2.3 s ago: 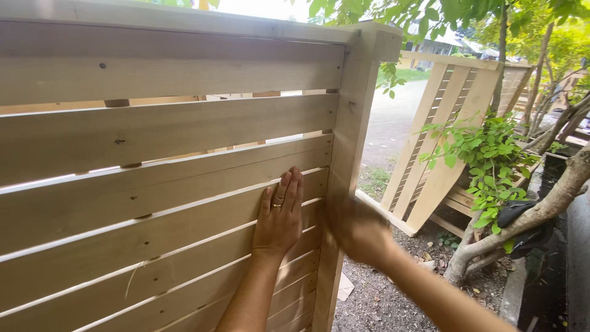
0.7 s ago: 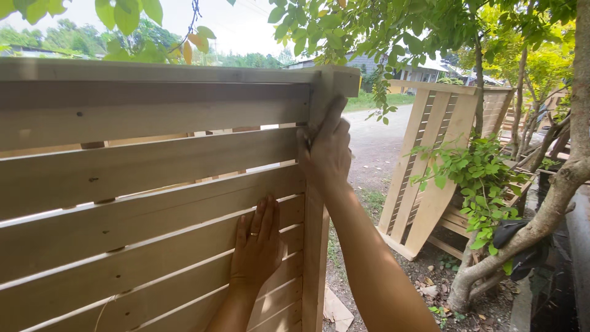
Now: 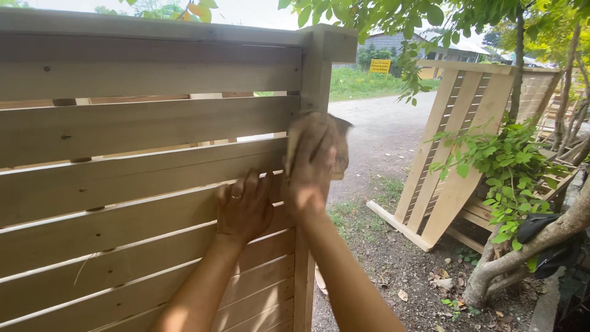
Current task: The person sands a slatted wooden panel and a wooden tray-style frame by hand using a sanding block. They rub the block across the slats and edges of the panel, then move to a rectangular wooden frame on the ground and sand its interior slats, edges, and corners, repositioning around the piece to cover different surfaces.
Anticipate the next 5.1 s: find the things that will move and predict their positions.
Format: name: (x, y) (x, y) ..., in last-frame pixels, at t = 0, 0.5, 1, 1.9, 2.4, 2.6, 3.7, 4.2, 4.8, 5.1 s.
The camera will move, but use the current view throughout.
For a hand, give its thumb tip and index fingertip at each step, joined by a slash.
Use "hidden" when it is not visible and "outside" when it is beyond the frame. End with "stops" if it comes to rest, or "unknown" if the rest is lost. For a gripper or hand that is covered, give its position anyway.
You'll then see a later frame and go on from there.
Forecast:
folded gray and tan sandpaper: (318, 140) (296, 104) (307, 237) (324, 103) (319, 215) (329, 109) (326, 304) (449, 303) (576, 295) (566, 236)
left hand: (270, 189)/(273, 161) (256, 166)/(249, 131) (258, 170)/(253, 136) (271, 170)/(267, 137) (276, 174)/(274, 138) (281, 176)/(278, 140) (281, 180)/(276, 135) (390, 267)/(384, 213) (530, 257)/(521, 212) (487, 208)/(473, 178)
right hand: (298, 151)/(326, 125) (278, 119)/(317, 85) (285, 242)/(315, 215) (303, 118)/(346, 89) (301, 212)/(335, 187) (307, 135)/(352, 103) (316, 311)/(335, 275) (463, 308)/(467, 285) outside/(581, 283) (585, 229)/(569, 225)

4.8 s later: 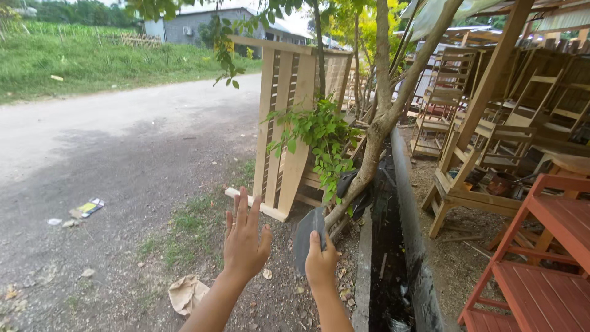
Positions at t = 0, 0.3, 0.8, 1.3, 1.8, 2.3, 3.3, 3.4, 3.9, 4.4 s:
folded gray and tan sandpaper: (309, 237) (310, 193) (265, 169) (240, 145) (215, 124) (205, 111) (226, 90) (228, 88) (236, 85) (245, 72)
left hand: (267, 225)/(258, 191) (255, 187)/(242, 164) (199, 162)/(187, 150) (206, 135)/(199, 125) (200, 120)/(194, 113) (194, 106)/(190, 100) (215, 81)/(214, 78) (219, 78)/(218, 75) (232, 78)/(234, 75) (241, 72)/(242, 70)
right hand: (316, 231)/(313, 226) (317, 186)/(312, 184) (264, 167)/(265, 161) (238, 141)/(248, 133) (215, 117)/(220, 113) (206, 106)/(210, 104) (227, 84)/(229, 87) (229, 82)/(230, 86) (237, 81)/(237, 84) (244, 71)/(248, 71)

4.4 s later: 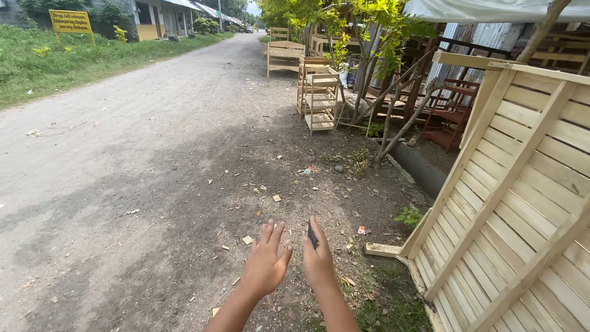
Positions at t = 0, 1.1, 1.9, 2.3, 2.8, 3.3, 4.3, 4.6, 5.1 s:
folded gray and tan sandpaper: (313, 237) (262, 111) (271, 94) (271, 80) (278, 81) (291, 79) (304, 84) (313, 84) (289, 85)
left hand: (292, 249)/(282, 222) (260, 121)/(259, 101) (269, 89)/(275, 93) (270, 81)/(273, 86) (273, 78)/(274, 80) (289, 79)/(290, 81) (303, 86)/(307, 86) (299, 88)/(303, 86) (298, 86)/(303, 85)
right hand: (308, 238)/(316, 219) (258, 107)/(265, 101) (266, 91)/(277, 88) (268, 78)/(275, 77) (276, 78)/(279, 81) (291, 74)/(296, 79) (304, 82)/(306, 84) (313, 82)/(315, 84) (289, 84)/(291, 85)

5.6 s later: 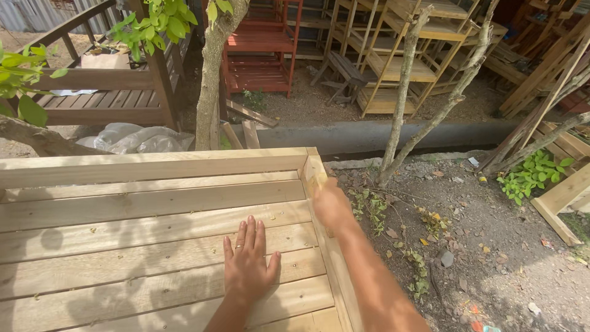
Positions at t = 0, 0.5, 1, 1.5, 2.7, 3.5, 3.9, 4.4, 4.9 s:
folded gray and tan sandpaper: (320, 189) (309, 195) (331, 317) (295, 169) (303, 173) (303, 165) (320, 185) (306, 162) (339, 267)
left hand: (275, 255)/(257, 222) (265, 265)/(245, 232) (258, 252)/(240, 220) (254, 216)/(237, 189) (261, 220)/(244, 191) (266, 209)/(248, 180) (275, 198)/(259, 173) (269, 215)/(251, 188) (271, 213)/(254, 187)
right hand: (317, 191)/(326, 193) (304, 194)/(316, 193) (336, 294)/(337, 285) (297, 152)/(301, 160) (307, 158)/(307, 161) (304, 156)/(314, 161) (321, 178)/(328, 182) (304, 166)/(318, 154) (335, 257)/(344, 252)

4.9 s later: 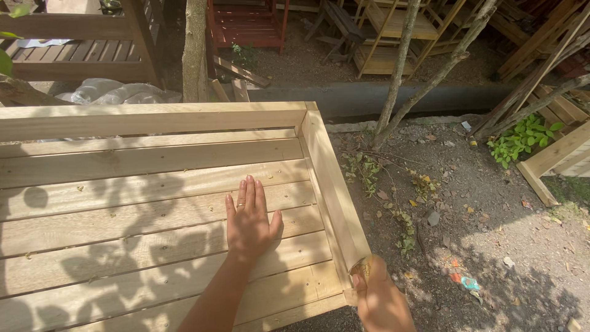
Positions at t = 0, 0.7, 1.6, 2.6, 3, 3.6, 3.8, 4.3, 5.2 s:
folded gray and tan sandpaper: (361, 275) (338, 213) (352, 231) (330, 168) (302, 89) (307, 95) (309, 88) (371, 174) (287, 183)
left hand: (277, 211)/(255, 181) (276, 191)/(256, 162) (279, 178)/(260, 151) (278, 173)/(259, 146) (277, 165)/(258, 139) (277, 149)/(259, 125) (280, 150)/(262, 125) (332, 183)/(322, 159) (152, 191)/(126, 170)
right hand: (357, 265)/(365, 256) (339, 184)/(340, 187) (359, 212)/(354, 213) (331, 144)/(332, 154) (301, 81)/(314, 71) (311, 103)/(325, 79) (312, 97)/(326, 73) (355, 182)/(380, 155) (256, 193)/(264, 187)

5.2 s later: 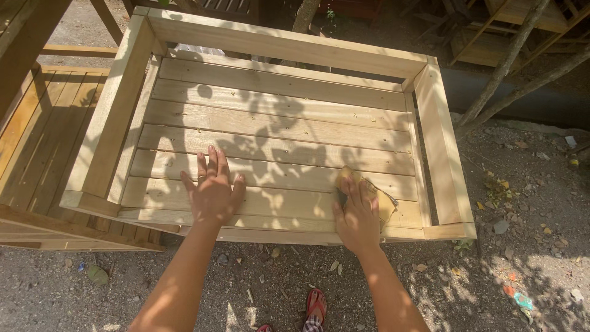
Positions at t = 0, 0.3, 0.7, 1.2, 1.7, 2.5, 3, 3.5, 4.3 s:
folded gray and tan sandpaper: (371, 197) (267, 206) (411, 193) (367, 144) (282, 122) (343, 88) (194, 74) (213, 56) (205, 51)
left hand: (237, 177)/(218, 152) (232, 174)/(222, 153) (241, 177)/(226, 155) (237, 176)/(216, 152) (261, 113)/(247, 89) (231, 109)/(213, 88) (198, 94)/(180, 82) (167, 96)/(164, 98) (168, 90)/(163, 93)
right hand: (336, 201)/(343, 195) (253, 218)/(257, 197) (379, 188)/(398, 174) (341, 151)/(349, 131) (270, 138)/(270, 119) (325, 97)/(329, 113) (195, 97)/(188, 81) (201, 73)/(209, 74) (189, 76)/(195, 69)

